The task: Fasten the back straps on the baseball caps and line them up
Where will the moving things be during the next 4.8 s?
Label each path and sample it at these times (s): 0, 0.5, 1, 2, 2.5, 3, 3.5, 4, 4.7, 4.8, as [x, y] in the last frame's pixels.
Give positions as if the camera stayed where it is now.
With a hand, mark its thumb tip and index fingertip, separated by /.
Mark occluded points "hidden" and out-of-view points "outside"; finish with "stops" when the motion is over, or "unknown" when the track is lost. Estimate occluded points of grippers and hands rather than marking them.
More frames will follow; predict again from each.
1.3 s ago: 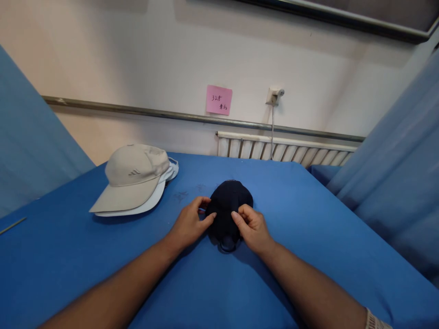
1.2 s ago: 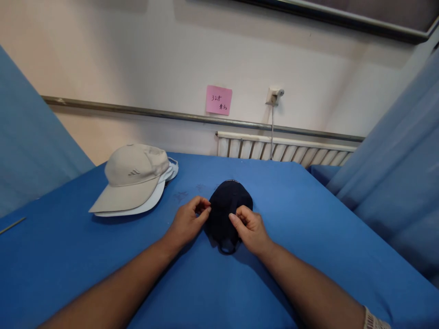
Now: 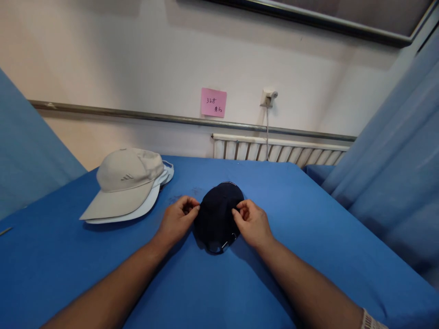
navy baseball cap: [218, 217] [219, 216] [219, 216] [219, 216] [221, 221] [221, 221] [220, 221] [227, 222] stops
left hand: [200, 207]/[198, 207] [200, 207]/[199, 207] [200, 207]/[199, 207] [200, 207]/[198, 207] [201, 209]/[200, 208] [200, 209]/[200, 208] [200, 210]/[200, 209] [200, 208]/[200, 208] [212, 216]/[218, 215] [210, 211]/[216, 210]
right hand: [234, 212]/[236, 211] [235, 214]/[234, 215] [236, 210]/[235, 211] [241, 225]/[239, 222] [248, 237]/[252, 237] [244, 231]/[247, 235] [242, 230]/[249, 235] [258, 228]/[258, 229] [250, 215]/[249, 218] [250, 214]/[250, 217]

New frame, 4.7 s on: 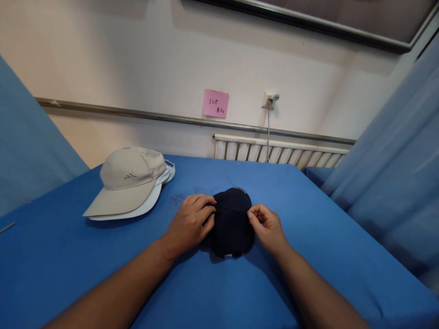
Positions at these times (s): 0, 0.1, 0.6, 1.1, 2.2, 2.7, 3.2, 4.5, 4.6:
navy baseball cap: [230, 222] [229, 222] [215, 221] [214, 222] [200, 204] [214, 196] [266, 161] [288, 168] [288, 168]
left hand: [213, 215]/[218, 214] [211, 211]/[216, 209] [197, 201]/[203, 200] [205, 201]/[205, 191] [218, 166]/[218, 164] [203, 166]/[206, 172] [227, 194]/[231, 189] [229, 214]/[233, 216] [229, 215]/[234, 216]
right hand: [249, 215]/[249, 218] [250, 214]/[250, 217] [246, 214]/[246, 218] [248, 209]/[246, 208] [245, 202]/[240, 213] [245, 202]/[250, 207] [282, 178]/[283, 184] [281, 187]/[282, 186] [260, 195]/[263, 192]

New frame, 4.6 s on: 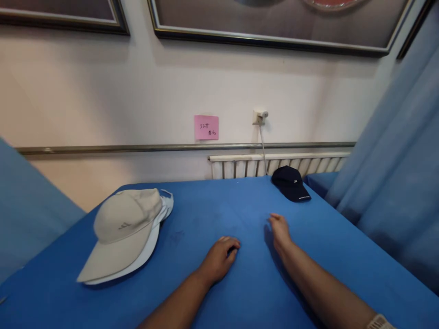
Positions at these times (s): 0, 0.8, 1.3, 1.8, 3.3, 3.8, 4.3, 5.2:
beige baseball cap: [123, 228] hidden hidden [176, 176] [236, 232] [236, 229] [238, 227] [232, 225]
right hand: [267, 219]/[270, 215] [234, 251]/[230, 248] [235, 254]/[229, 251] [235, 237]/[234, 238] [255, 221]/[254, 221] [255, 221]/[253, 222] [256, 220]/[253, 222] [255, 226]/[251, 224]

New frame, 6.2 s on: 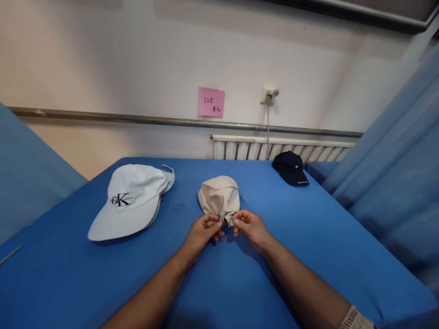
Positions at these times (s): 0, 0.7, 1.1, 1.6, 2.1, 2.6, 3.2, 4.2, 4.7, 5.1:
left hand: [224, 222]/[220, 223] [226, 223]/[221, 226] [226, 223]/[222, 226] [220, 224]/[221, 225] [225, 228]/[223, 233] [228, 230]/[228, 237] [228, 233]/[228, 240] [225, 232]/[225, 237] [223, 230]/[225, 233] [224, 233]/[225, 238]
right hand: [233, 220]/[233, 221] [229, 233]/[223, 227] [230, 234]/[227, 229] [236, 228]/[235, 225] [237, 232]/[232, 226] [237, 233]/[233, 226] [235, 237]/[231, 231] [235, 236]/[230, 230] [236, 233]/[232, 227] [233, 238]/[229, 231]

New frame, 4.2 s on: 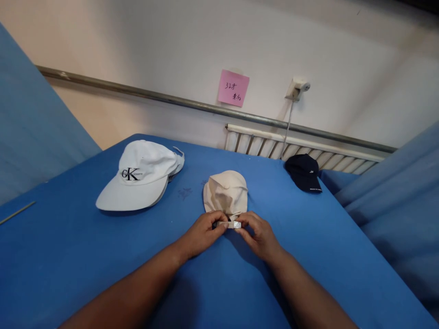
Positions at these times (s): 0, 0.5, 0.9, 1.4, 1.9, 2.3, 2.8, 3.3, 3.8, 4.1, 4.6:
left hand: [230, 224]/[228, 230] [227, 222]/[228, 225] [228, 225]/[227, 231] [233, 228]/[228, 232] [226, 221]/[225, 226] [226, 223]/[225, 228] [225, 223]/[222, 227] [223, 213]/[221, 217] [235, 225]/[233, 219] [227, 218]/[225, 217] [228, 218]/[228, 215]
right hand: [238, 230]/[235, 223] [240, 228]/[237, 220] [237, 232]/[233, 224] [235, 233]/[231, 225] [237, 230]/[234, 223] [234, 232]/[231, 224] [236, 231]/[233, 224] [235, 230]/[233, 223] [234, 228]/[229, 220] [253, 214]/[253, 207] [244, 214]/[242, 213]

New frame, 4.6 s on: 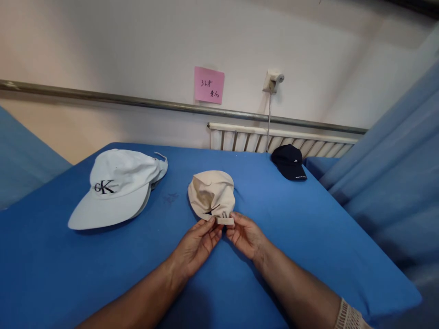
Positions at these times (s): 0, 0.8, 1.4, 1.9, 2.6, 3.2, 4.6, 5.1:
left hand: [215, 220]/[215, 217] [220, 223]/[217, 222] [219, 222]/[218, 223] [221, 222]/[220, 222] [221, 222]/[221, 224] [220, 221]/[220, 223] [219, 228]/[223, 218] [210, 218]/[214, 207]
right hand: [230, 213]/[229, 213] [221, 225]/[222, 222] [223, 223]/[221, 222] [224, 221]/[222, 226] [225, 222]/[222, 227] [223, 225]/[220, 229] [224, 226]/[221, 227] [219, 215]/[216, 205]

